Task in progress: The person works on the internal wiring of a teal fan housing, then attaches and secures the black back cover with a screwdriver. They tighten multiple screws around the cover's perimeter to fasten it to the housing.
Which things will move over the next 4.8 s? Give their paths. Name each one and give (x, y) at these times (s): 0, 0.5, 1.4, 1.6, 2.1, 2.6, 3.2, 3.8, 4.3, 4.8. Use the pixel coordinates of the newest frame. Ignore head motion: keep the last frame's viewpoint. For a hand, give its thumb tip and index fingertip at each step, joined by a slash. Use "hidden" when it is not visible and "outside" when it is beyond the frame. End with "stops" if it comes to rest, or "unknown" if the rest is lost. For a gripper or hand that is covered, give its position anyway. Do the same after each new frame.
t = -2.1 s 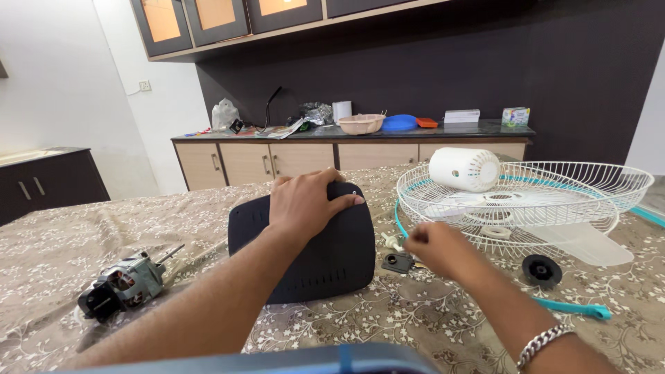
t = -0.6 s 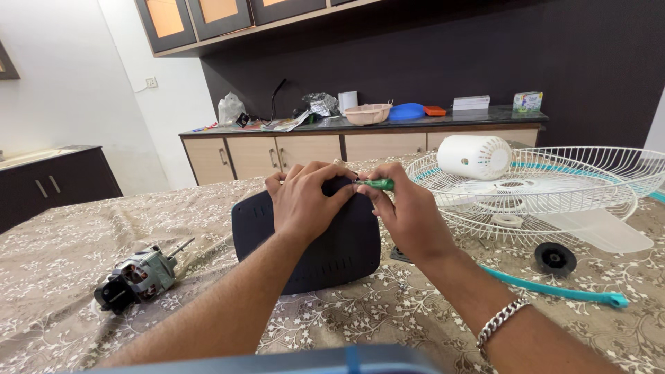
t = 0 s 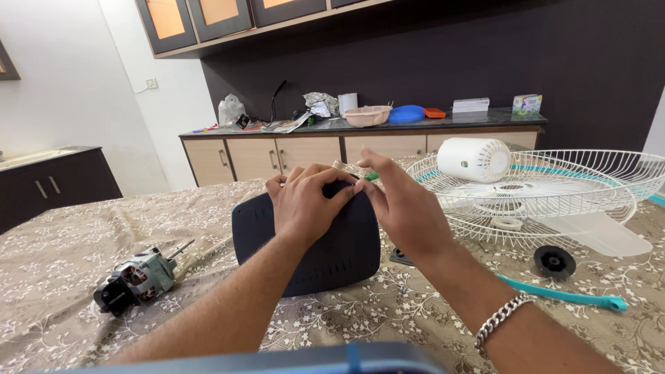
green-handled screwdriver: (371, 178) (369, 180) hidden hidden (364, 184) (361, 183) (358, 182) hidden hidden hidden
left hand: (359, 190)/(347, 184) (355, 191)/(348, 183) (350, 190)/(340, 180) (349, 192)/(342, 184) (353, 193)/(347, 184) (353, 193)/(336, 177) (351, 193)/(343, 185) (346, 191)/(342, 183) (347, 190)/(339, 171) (349, 190)/(342, 178)
right hand: (366, 182)/(367, 157) (368, 190)/(356, 165) (356, 194)/(342, 172) (359, 199)/(339, 170) (361, 194)/(349, 162) (364, 198)/(343, 171) (364, 188)/(348, 162) (360, 202)/(342, 169) (359, 208)/(347, 186) (363, 199)/(358, 185)

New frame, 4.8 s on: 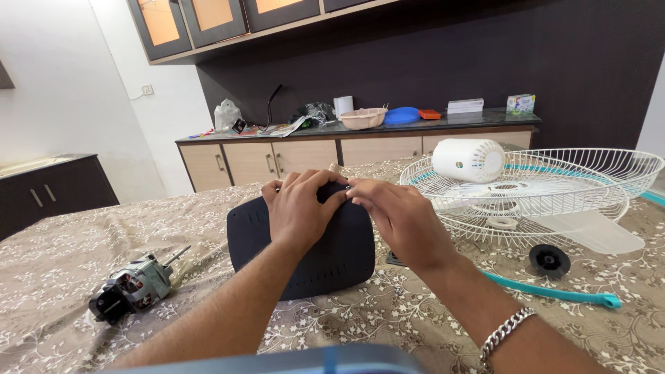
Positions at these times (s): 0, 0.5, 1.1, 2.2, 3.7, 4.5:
fan base with black vented cover: (301, 240) (303, 238) (301, 241) (299, 240) (293, 238) (270, 227)
green-handled screwdriver: hidden (357, 188) hidden (384, 219) (390, 245) (365, 265)
small silver screw: (347, 187) hidden hidden hidden (353, 199) (329, 192)
left hand: (346, 195)/(338, 183) (346, 196)/(342, 188) (344, 196)/(336, 184) (347, 201)/(343, 190) (230, 240)/(228, 257) (271, 246)/(265, 239)
right hand: (359, 204)/(355, 190) (364, 198)/(348, 164) (348, 203)/(337, 182) (375, 231)/(375, 236) (376, 259)/(380, 254) (342, 264)/(346, 253)

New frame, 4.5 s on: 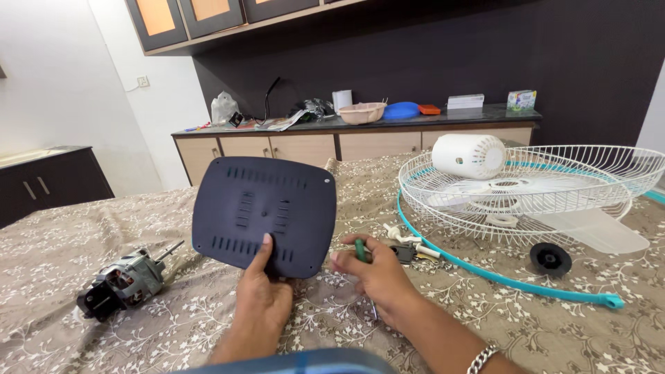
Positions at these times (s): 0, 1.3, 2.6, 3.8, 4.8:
green-handled screwdriver: (363, 256) (350, 244) (355, 243) (343, 251) (343, 250)
small silver screw: (326, 181) (307, 162) (323, 161) stops
left hand: (266, 235)/(261, 228) (288, 241)/(294, 239) (296, 242)/(301, 241) (291, 237)/(301, 238) (294, 236)/(304, 239)
right hand: (339, 254)/(343, 243) (325, 248)/(330, 243) (330, 246)/(338, 247) (323, 255)/(330, 245) (323, 257)/(341, 252)

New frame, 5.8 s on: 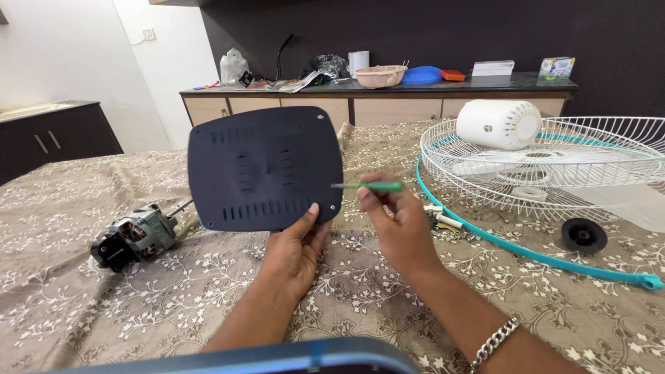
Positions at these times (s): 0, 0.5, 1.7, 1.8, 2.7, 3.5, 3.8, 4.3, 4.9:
green-handled screwdriver: (377, 186) (369, 198) (341, 234) (351, 265) hidden (361, 200) (354, 214) (377, 194) (359, 204)
right hand: (361, 193)/(360, 185) (355, 205)/(363, 195) (349, 214)/(344, 187) (351, 212)/(339, 192) (357, 240)/(358, 227) (338, 230)/(364, 168) (338, 225)/(343, 184) (359, 198)/(370, 192) (347, 213)/(358, 192)

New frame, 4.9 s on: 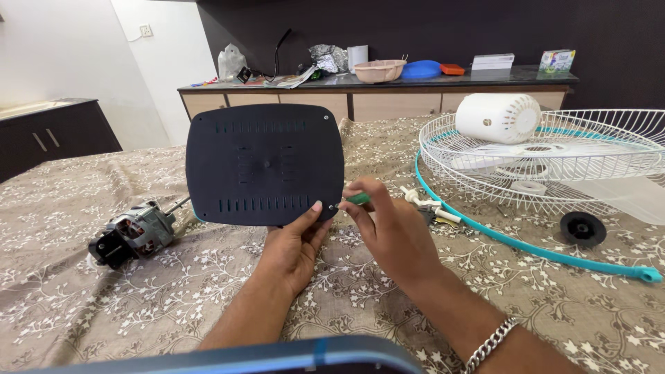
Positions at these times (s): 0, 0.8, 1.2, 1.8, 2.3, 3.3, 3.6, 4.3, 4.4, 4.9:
fan base with black vented cover: (265, 165) (269, 165) (270, 165) (275, 164) (274, 163) (274, 162) (269, 163) (278, 160) (275, 162) (271, 164)
green-handled screwdriver: (356, 198) (345, 204) (349, 196) hidden hidden (348, 196) (347, 198) (344, 204) (344, 205) (351, 200)
small silver screw: (325, 116) (330, 118) (332, 120) (341, 124) (339, 123) (340, 122) (334, 121) (345, 123) (341, 121) (335, 120)
right hand: (345, 208)/(356, 186) (341, 211)/(330, 175) (345, 204)/(339, 172) (337, 212)/(328, 188) (342, 208)/(333, 182) (343, 205)/(338, 172) (339, 209)/(330, 188) (324, 218)/(321, 200) (332, 212)/(332, 189) (352, 212)/(345, 171)

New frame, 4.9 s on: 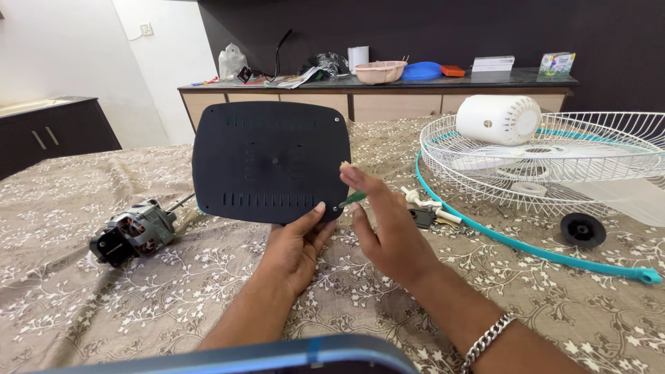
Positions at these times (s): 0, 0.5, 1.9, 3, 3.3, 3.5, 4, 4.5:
fan base with black vented cover: (272, 162) (270, 162) (291, 168) (310, 174) (309, 181) (310, 183) (293, 146) (276, 143)
green-handled screwdriver: (353, 198) (346, 200) (419, 189) (395, 222) (375, 224) (372, 223) (326, 200) (333, 204)
small silver screw: (337, 119) (334, 119) (356, 142) (372, 134) (368, 134) (364, 129) (298, 70) (247, 69)
small silver screw: (336, 208) (334, 208) (341, 220) (367, 218) (366, 193) (366, 175) (365, 129) (337, 104)
left hand: (321, 208)/(308, 199) (319, 207)/(304, 198) (285, 202)/(261, 207) (294, 204)/(241, 194) (264, 186)/(248, 194) (273, 195)/(256, 189) (271, 190)/(273, 191) (265, 194)/(276, 193)
right hand: (353, 211)/(347, 170) (346, 208)/(339, 187) (406, 196)/(420, 203) (389, 237)/(394, 235) (374, 237)/(378, 229) (361, 236)/(370, 229) (314, 214)/(311, 212) (321, 219)/(316, 220)

